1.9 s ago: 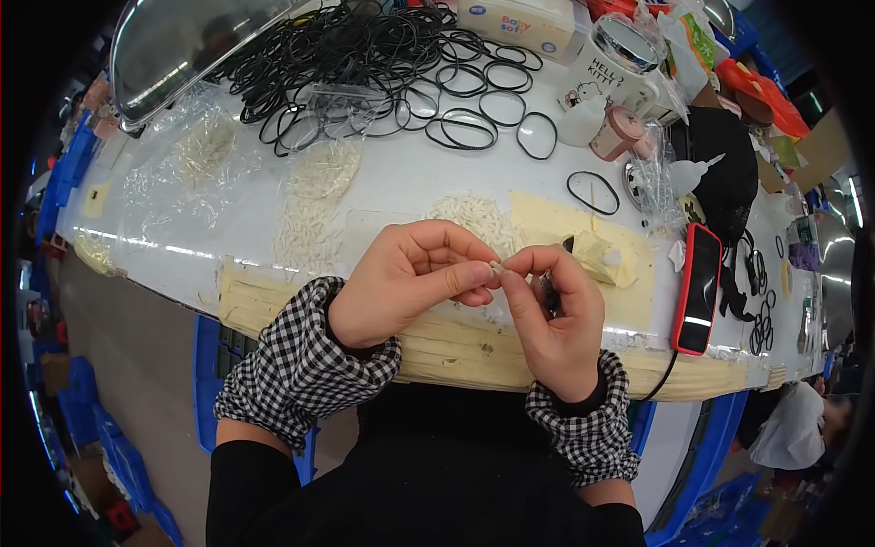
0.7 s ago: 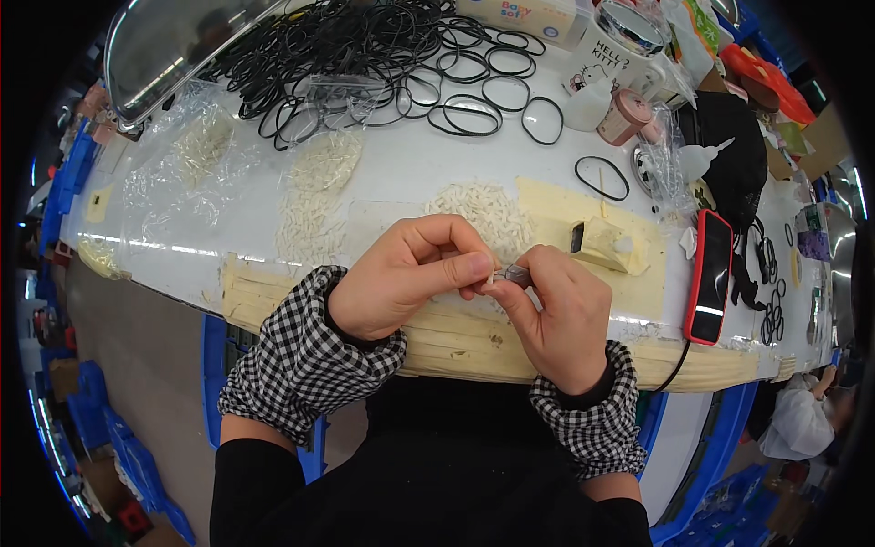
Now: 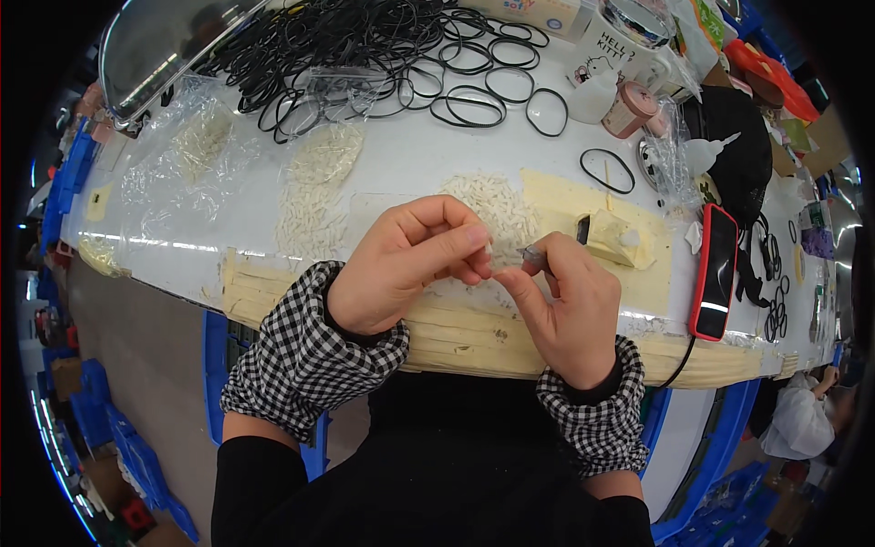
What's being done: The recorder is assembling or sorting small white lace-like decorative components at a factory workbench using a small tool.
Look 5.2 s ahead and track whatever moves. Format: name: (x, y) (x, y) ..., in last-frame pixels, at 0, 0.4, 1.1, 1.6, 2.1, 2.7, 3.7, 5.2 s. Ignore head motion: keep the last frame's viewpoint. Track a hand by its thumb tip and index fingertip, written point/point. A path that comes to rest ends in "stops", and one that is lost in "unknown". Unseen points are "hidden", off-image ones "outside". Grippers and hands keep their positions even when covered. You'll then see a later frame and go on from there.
small metal blade tool: (533, 257) (497, 284) (486, 279) (551, 291) (533, 285) (533, 260) (511, 264) (527, 258)
small white plastic piece: hidden hidden hidden (498, 259) (492, 253) (486, 245) (488, 260) (492, 256)
left hand: (472, 227)/(479, 243) (436, 191)/(453, 192) (435, 193)/(455, 196) (482, 243)/(490, 261) (481, 233)/(480, 250) (476, 226)/(483, 252) (484, 231)/(480, 259) (484, 231)/(492, 260)
right hand: (498, 273)/(537, 275) (495, 294)/(500, 282) (497, 284)/(501, 269) (505, 282)/(512, 269) (515, 270)/(515, 254) (487, 271)/(517, 261) (480, 276)/(526, 278) (487, 274)/(531, 265)

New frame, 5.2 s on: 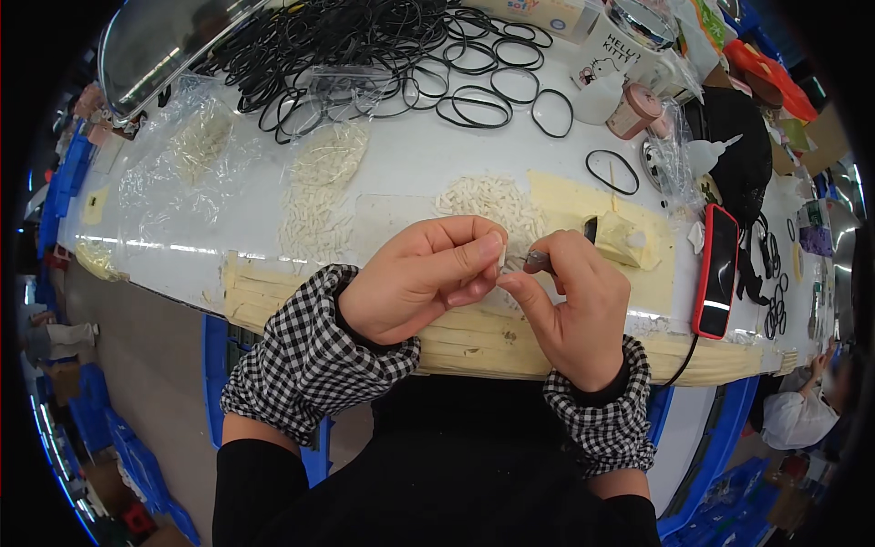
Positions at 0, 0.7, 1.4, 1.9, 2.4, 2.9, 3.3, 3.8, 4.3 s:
small metal blade tool: (536, 260) (526, 272) (527, 268) (541, 264) (515, 269) (554, 268) (576, 291) (569, 306) (536, 271)
left hand: (494, 234)/(501, 263) (493, 252)/(502, 265) unknown
right hand: (496, 276)/(539, 267) (493, 282)/(534, 281) (492, 281)/(534, 281) (506, 276)/(544, 276) (517, 279)/(526, 266) (524, 265)/(536, 257) (533, 268)/(538, 255) (525, 275)/(522, 247) (497, 290)/(535, 272)

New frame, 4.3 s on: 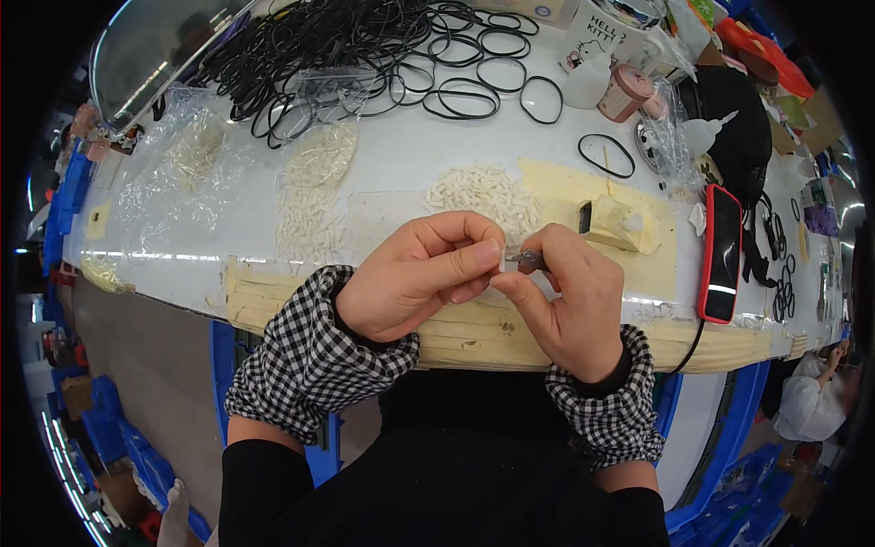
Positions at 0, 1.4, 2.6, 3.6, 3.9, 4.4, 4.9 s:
small metal blade tool: (529, 260) (526, 269) (558, 261) (543, 255) (522, 255) stops
small white plastic piece: hidden hidden (510, 249) (494, 250) (496, 258) (496, 260) hidden
left hand: (489, 244)/(498, 260) (493, 251)/(492, 268) (492, 241)/(504, 255) (480, 229)/(494, 250) (482, 230)/(498, 248) (481, 237)/(493, 252) (438, 195)/(455, 197)
right hand: (490, 280)/(529, 261) (491, 285)/(532, 273) (523, 253)/(529, 242) (496, 267)/(519, 240) (485, 269)/(530, 261) (486, 273)/(531, 273) (509, 268)/(523, 260)

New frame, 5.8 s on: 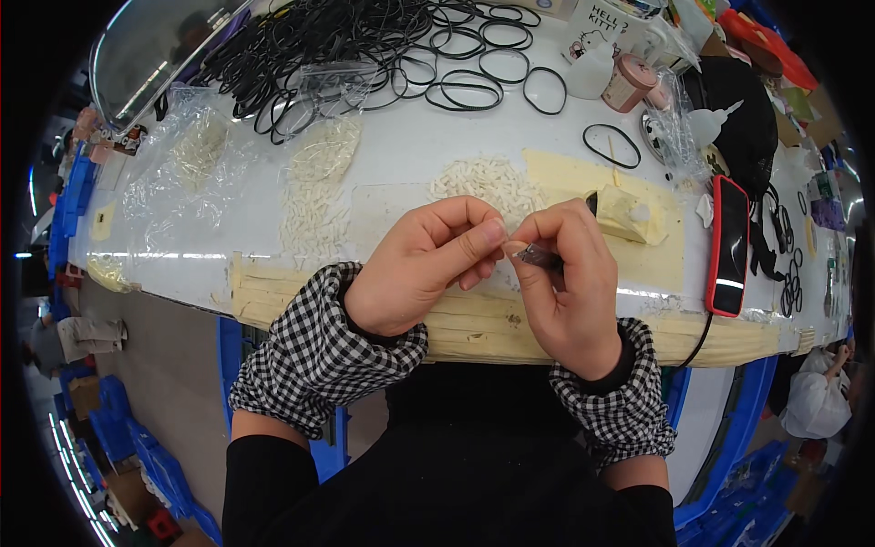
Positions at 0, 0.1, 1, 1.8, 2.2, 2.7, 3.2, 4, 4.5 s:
small metal blade tool: (540, 257) (540, 246) (524, 256) (534, 249) (525, 245) (537, 252) (572, 262) (529, 245) (522, 250)
small white plastic piece: (506, 239) (502, 241) (502, 257) (497, 247) hidden hidden hidden hidden hidden
left hand: (495, 219)/(504, 241) (487, 215)/(500, 243) (494, 230)/(503, 260) (487, 221)/(493, 250) (448, 187)/(463, 185) (494, 231)/(507, 244) (496, 248)/(515, 260) (489, 231)/(501, 243) (490, 236)/(496, 246)
right hand: (511, 256)/(528, 237) (502, 260)/(531, 238) (489, 274)/(531, 268) (505, 261)/(542, 256) (524, 256)/(535, 244) (525, 254)/(534, 237) (521, 254)/(540, 244) (492, 258)/(538, 256) (494, 264)/(536, 262)

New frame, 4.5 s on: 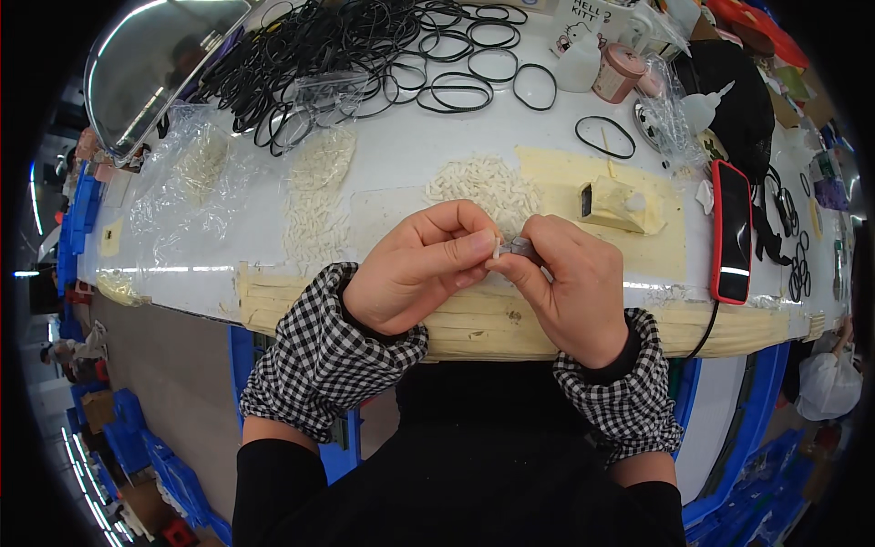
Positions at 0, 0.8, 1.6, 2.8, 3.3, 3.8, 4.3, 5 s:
small metal blade tool: (517, 246) (521, 244) (510, 242) (559, 259) (548, 273) (540, 286) (517, 245) (514, 248)
small white plastic piece: hidden hidden hidden (507, 232) (499, 235) (496, 240) (491, 247) (490, 248)
left hand: (482, 234)/(489, 243) (476, 228)/(483, 237) (442, 189)/(455, 197) (488, 224)/(502, 245) (483, 226)/(501, 236) (476, 218)/(491, 235) stops
right hand: (489, 262)/(532, 257) (494, 259)/(537, 252) (521, 246)/(525, 235) (522, 246)/(527, 231) (520, 248)/(510, 229) (504, 253)/(518, 246) (482, 260)/(531, 255) (483, 263)/(532, 260)

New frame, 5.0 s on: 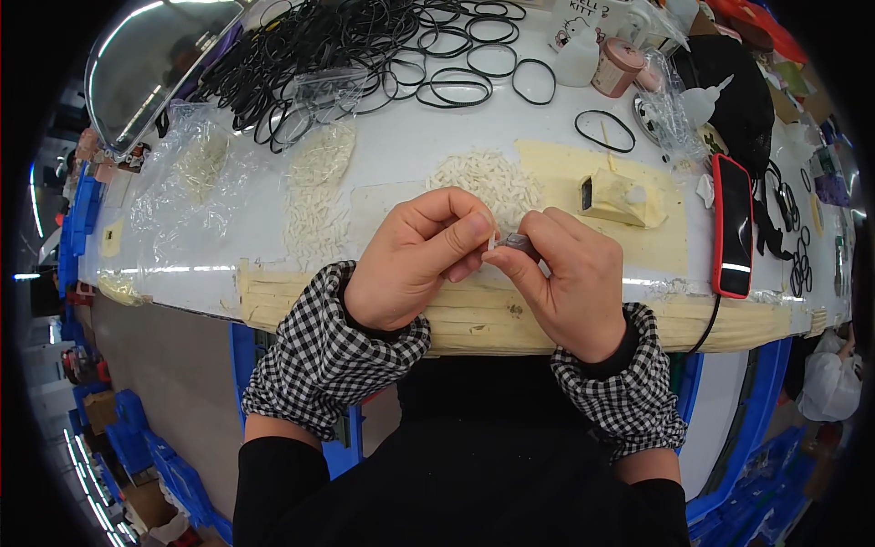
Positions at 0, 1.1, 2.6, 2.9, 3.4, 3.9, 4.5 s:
small metal blade tool: (515, 242) (541, 241) (535, 240) (522, 232) (519, 234) (518, 235) (515, 241)
right hand: (485, 257)/(534, 254) (511, 237)/(524, 227) (499, 242)/(518, 223) (484, 245)/(536, 245) (485, 251)/(532, 252) (483, 250)/(534, 250) (481, 260)/(533, 256)

